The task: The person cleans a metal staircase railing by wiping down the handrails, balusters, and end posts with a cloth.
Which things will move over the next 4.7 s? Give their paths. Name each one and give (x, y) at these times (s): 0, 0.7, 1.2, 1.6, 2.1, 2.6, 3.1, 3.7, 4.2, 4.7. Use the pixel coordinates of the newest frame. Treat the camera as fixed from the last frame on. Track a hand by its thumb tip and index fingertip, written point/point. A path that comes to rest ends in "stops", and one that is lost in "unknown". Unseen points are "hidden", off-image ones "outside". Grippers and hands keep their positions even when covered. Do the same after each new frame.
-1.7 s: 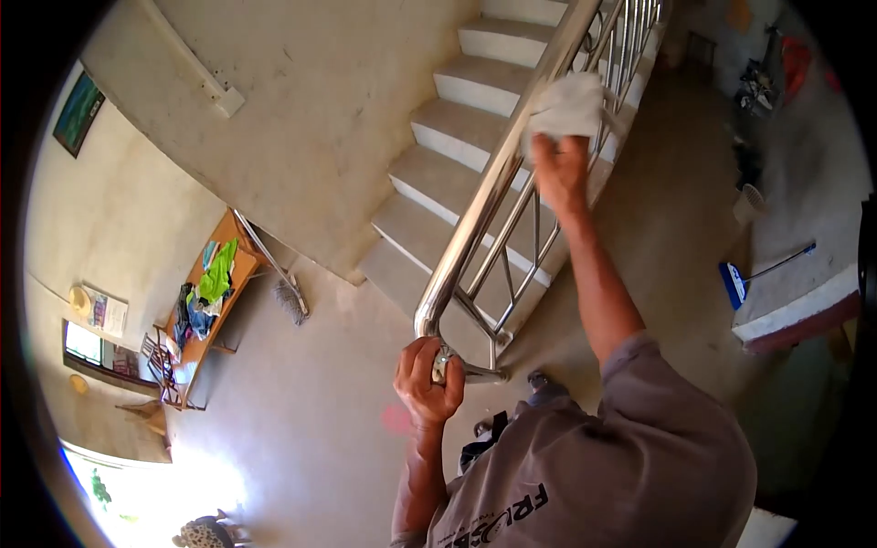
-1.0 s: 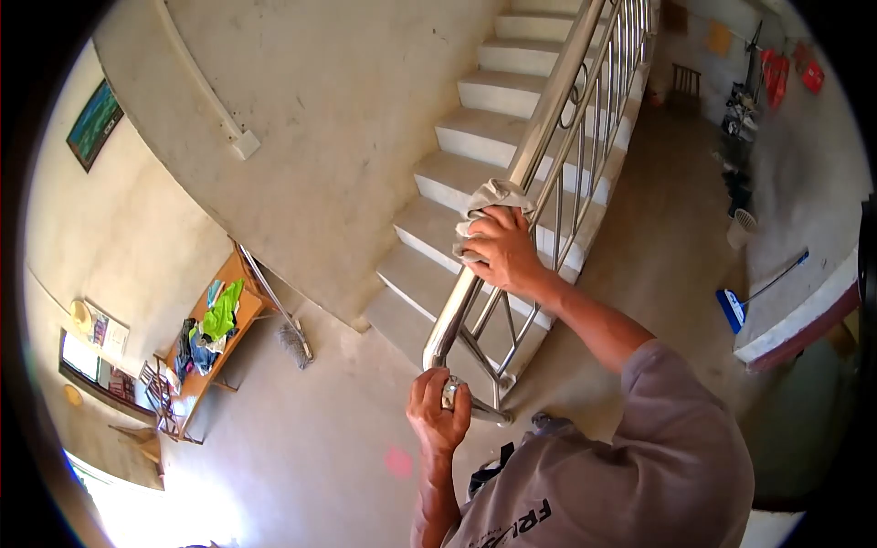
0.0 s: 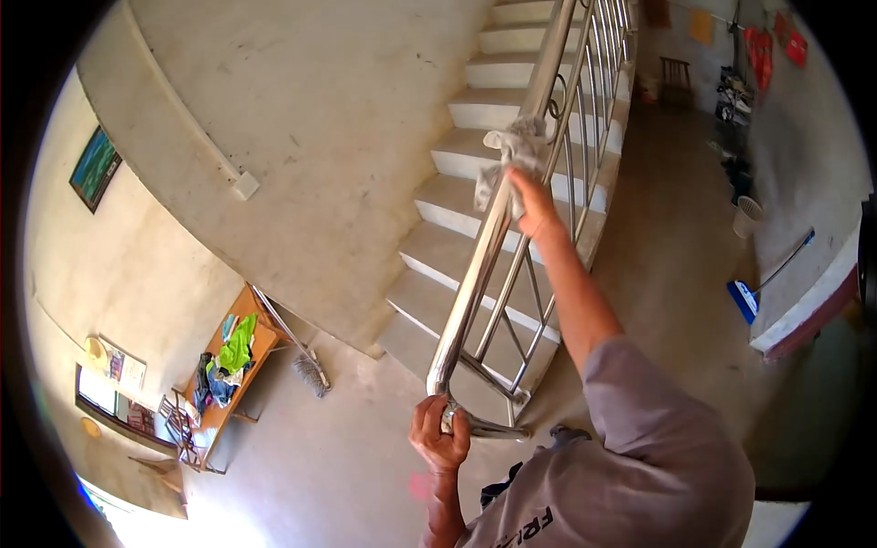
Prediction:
off-white cleaning cloth: (513, 155) (570, 173) (499, 290) (526, 209) (483, 333) (488, 196) (512, 117) (537, 64) (511, 97) (426, 344)
right hand: (509, 174)/(501, 173) (550, 166)/(551, 165) (485, 319)/(487, 308) (525, 226)/(544, 200) (493, 340)/(497, 317) (492, 240)/(487, 214) (508, 142)/(514, 110) (531, 86)/(540, 55) (504, 132)/(508, 124) (443, 356)/(441, 353)

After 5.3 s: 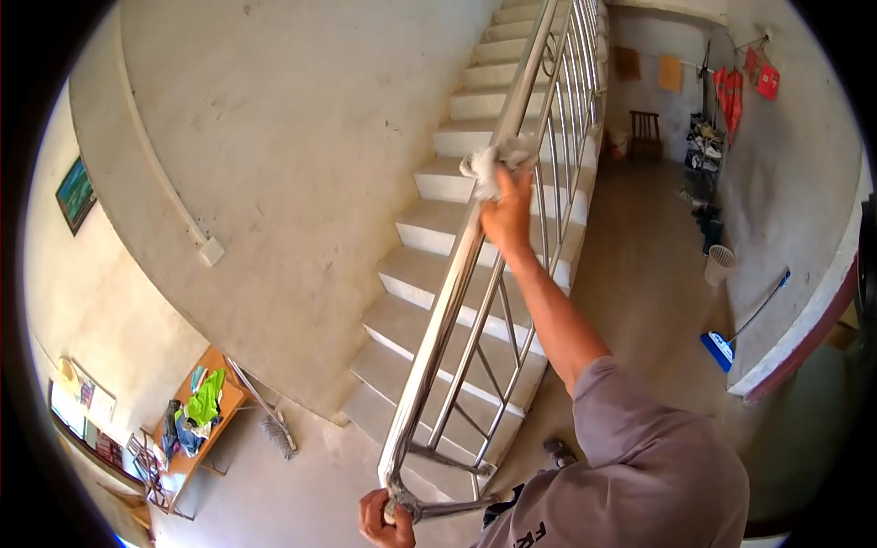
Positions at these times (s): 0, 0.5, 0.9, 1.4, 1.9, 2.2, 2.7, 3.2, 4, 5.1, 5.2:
off-white cleaning cloth: (496, 164) (507, 116) (520, 86) (482, 109) (497, 67) (525, 97) (533, 113) (529, 142) (525, 180) (477, 278) (472, 258)
left hand: (400, 503)/(388, 493) (396, 439)/(379, 436) (404, 377)/(400, 381) (401, 386)/(399, 389) (403, 388)/(397, 383) (404, 384)/(402, 387) (399, 395)/(391, 393) (397, 394)/(394, 398) (394, 391)/(398, 396) (409, 390)/(403, 386) (413, 405)/(393, 398)
right hand: (486, 200)/(490, 168) (502, 140)/(510, 116) (513, 107)/(517, 88) (497, 117)/(504, 113) (503, 92)/(504, 85) (519, 112)/(532, 88) (519, 119)/(515, 121) (528, 166)/(531, 142) (517, 204)/(525, 177) (481, 263)/(466, 265) (481, 256)/(463, 258)

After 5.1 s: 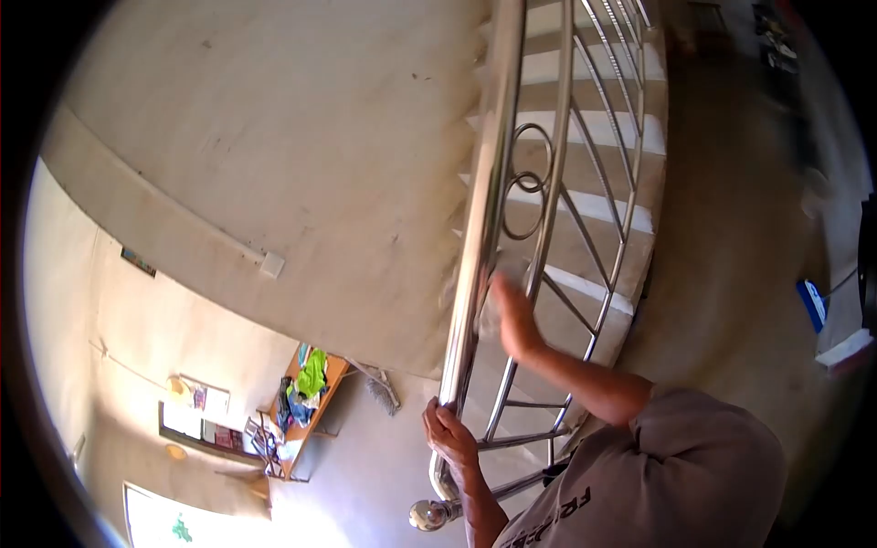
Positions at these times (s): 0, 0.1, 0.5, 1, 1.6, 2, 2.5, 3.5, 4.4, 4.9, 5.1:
off-white cleaning cloth: (499, 295) (491, 269) (468, 368) (478, 420) (504, 394) (563, 293) (565, 291) (590, 187) (600, 205) (602, 152) (587, 221)
left hand: (439, 413)/(437, 403) (441, 427)/(424, 419) (454, 490)/(429, 482) (408, 514)/(407, 508) (406, 513)/(408, 505) (403, 509)/(401, 503) (405, 503)/(406, 499) (407, 503)/(410, 499) (405, 507)/(405, 507) stops
right hand: (500, 278)/(487, 275) (502, 265)/(482, 268) (476, 354)/(464, 353) (456, 435)/(458, 424) (510, 422)/(510, 411) (540, 310)/(552, 305) (553, 294)/(559, 300) (563, 227)/(563, 211) (602, 190)/(595, 191) (577, 148)/(590, 151) (568, 212)/(574, 218)

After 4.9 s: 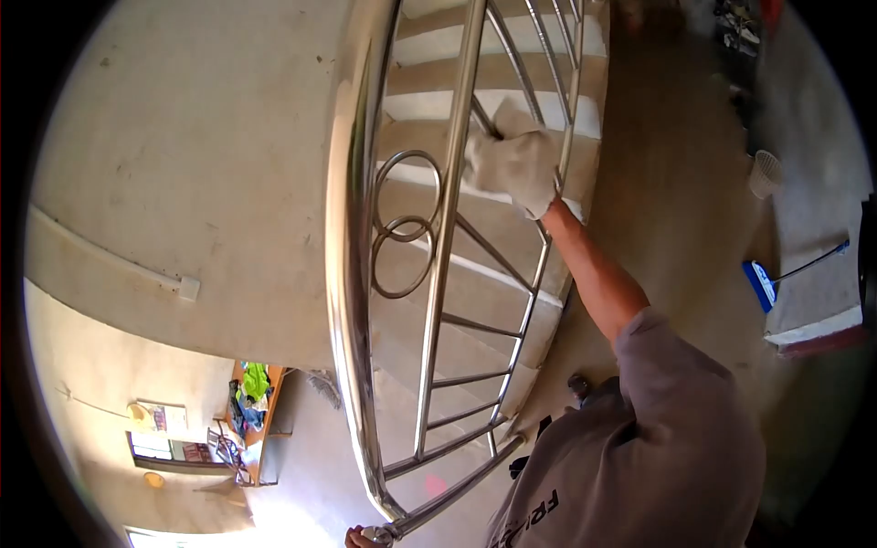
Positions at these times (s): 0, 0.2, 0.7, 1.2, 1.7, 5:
off-white cleaning cloth: (514, 164) (494, 249) (542, 294) (552, 281) (557, 229) (322, 113)
right hand: (481, 161)/(498, 164) (470, 240)/(478, 245) (535, 279)/(528, 279) (543, 271)/(544, 265) (544, 219)/(544, 216) (324, 111)/(325, 100)

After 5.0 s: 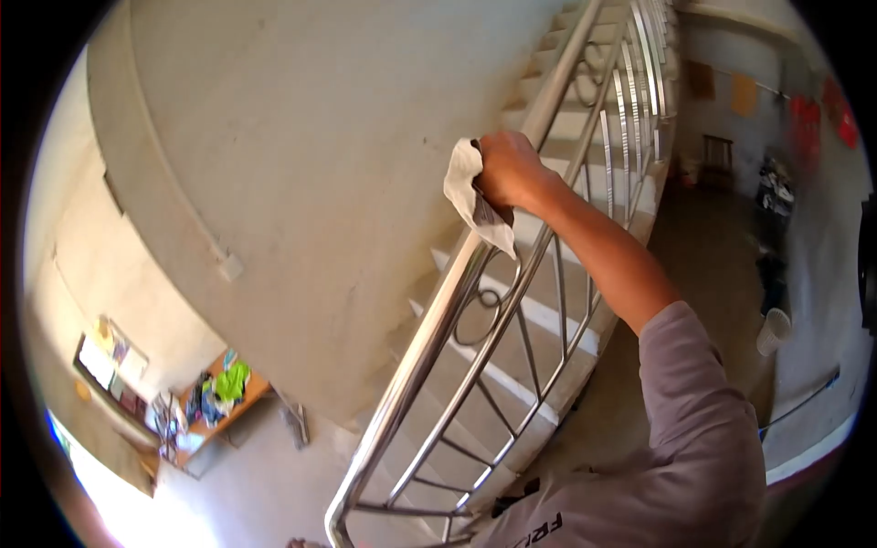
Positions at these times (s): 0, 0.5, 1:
off-white cleaning cloth: (473, 196) (385, 410) (332, 517)
right hand: (475, 195)/(477, 189) (386, 398)/(382, 389) (334, 505)/(330, 499)

